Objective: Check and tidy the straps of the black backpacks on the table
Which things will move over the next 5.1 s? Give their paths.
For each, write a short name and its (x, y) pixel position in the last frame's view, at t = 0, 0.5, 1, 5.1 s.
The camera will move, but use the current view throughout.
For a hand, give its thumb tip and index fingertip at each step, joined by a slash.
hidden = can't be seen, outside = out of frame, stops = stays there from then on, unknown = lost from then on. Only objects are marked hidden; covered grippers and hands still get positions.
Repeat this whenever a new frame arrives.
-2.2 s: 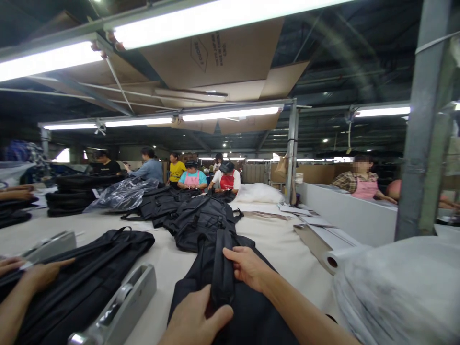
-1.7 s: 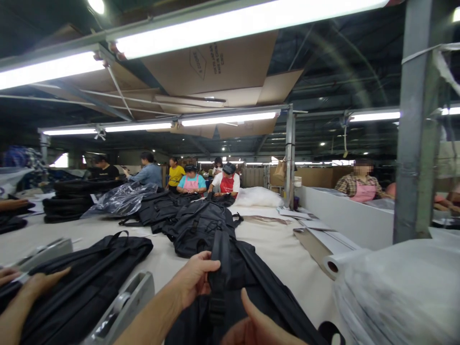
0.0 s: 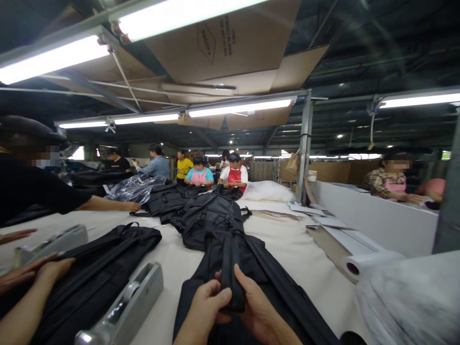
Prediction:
left hand: (234, 290)/(230, 297) (231, 339)/(226, 314) (237, 299)/(235, 314) unknown
right hand: (233, 265)/(222, 275) (236, 293)/(225, 300) (232, 291)/(226, 297) (175, 257)/(171, 260)

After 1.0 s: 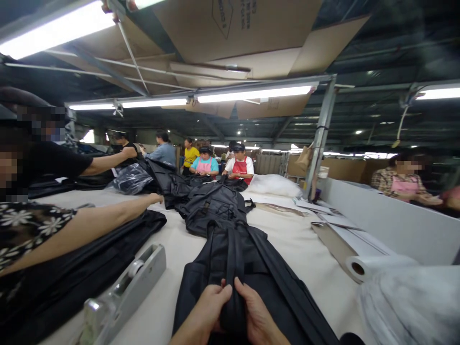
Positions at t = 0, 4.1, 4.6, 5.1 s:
black backpack: (241, 287) hidden (225, 230) (224, 264)
white paper strap tie: hidden hidden (169, 248) (234, 253)
right hand: (232, 277)/(226, 281) (177, 240)/(173, 242) (167, 249)/(167, 243) (220, 244)/(220, 252)

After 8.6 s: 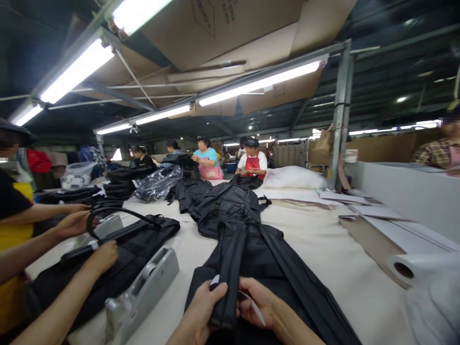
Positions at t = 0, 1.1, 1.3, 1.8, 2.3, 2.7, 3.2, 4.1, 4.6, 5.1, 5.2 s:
black backpack: (255, 287) (244, 285) (244, 293) (246, 294) (242, 291) (244, 289) (239, 295) (240, 297) (239, 288) (243, 292) (245, 293)
white paper strap tie: (241, 295) (218, 283) (215, 281) (213, 283) (213, 284) (215, 282) (216, 285) (220, 290) (213, 280) (224, 284) (225, 285)
left hand: (228, 279)/(226, 283) (230, 291)/(233, 284) (228, 292)/(231, 278) (225, 296)/(220, 272) (221, 297)/(222, 272) (228, 303)/(232, 278) (227, 303)/(238, 287) (223, 297)/(224, 295) (222, 295)/(222, 291) (233, 304)/(231, 301) (233, 306)/(232, 303)

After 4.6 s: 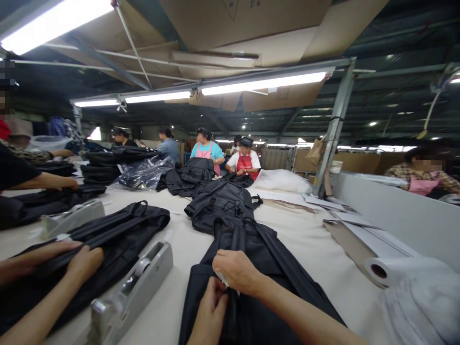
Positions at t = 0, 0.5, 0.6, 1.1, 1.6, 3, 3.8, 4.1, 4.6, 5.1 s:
black backpack: (244, 287) (249, 291) (250, 292) (255, 290) (254, 295) (259, 315) (271, 297) (260, 292) (263, 292) (255, 288)
white paper strap tie: (224, 280) (236, 284) (236, 285) (240, 281) (235, 282) stops
left hand: (227, 294)/(226, 290) (239, 304)/(236, 300) (238, 305)/(236, 302) (247, 296)/(245, 297) (237, 274)/(239, 289) unknown
right hand: (218, 275)/(216, 278) (228, 268)/(223, 274) (229, 269)/(224, 273) (236, 280)/(240, 296) (235, 279)/(235, 293) (317, 300)/(329, 306) (356, 282)/(329, 342) (323, 279)/(309, 342) (336, 265)/(289, 286) (313, 249)/(287, 265)

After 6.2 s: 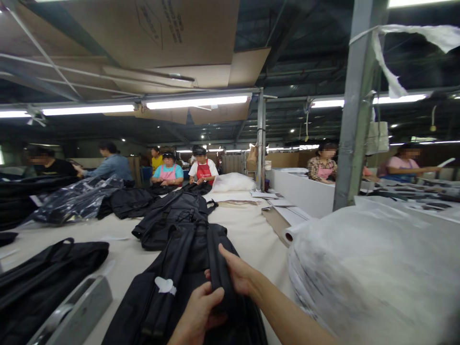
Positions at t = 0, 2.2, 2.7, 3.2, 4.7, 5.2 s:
black backpack: (188, 292) (172, 255) (183, 243) (185, 283) (187, 290) (191, 287)
white paper strap tie: hidden hidden hidden (187, 229) (221, 290) (206, 276)
right hand: (221, 245)/(209, 264) (175, 255)/(180, 254) (99, 284)/(100, 274) (175, 230)/(175, 236) (212, 284)/(213, 280) (227, 278)/(217, 268)

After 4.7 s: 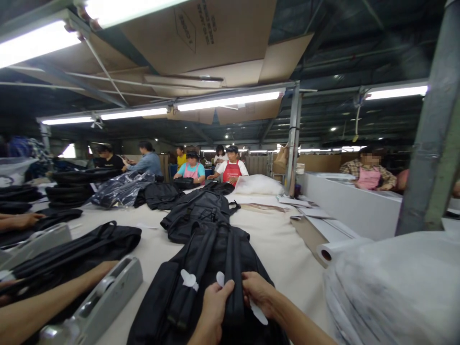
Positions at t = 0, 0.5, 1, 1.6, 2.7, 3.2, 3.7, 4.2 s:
black backpack: (208, 287) (212, 286) (208, 291) (206, 294) hidden (206, 237) (203, 265) (208, 293)
white paper strap tie: (243, 297) (229, 279) (226, 281) (227, 284) hidden hidden hidden (231, 282)
left hand: (234, 278)/(235, 284) (236, 281)/(229, 284) (232, 282)/(227, 286) (233, 285)/(226, 277) (94, 259)/(95, 257) (54, 266)/(98, 252) (143, 267)/(147, 267) (232, 283)/(229, 284)
right hand: (234, 288)/(235, 284) (252, 287)/(241, 274) (229, 277)/(228, 281) (229, 282)/(227, 283) unknown

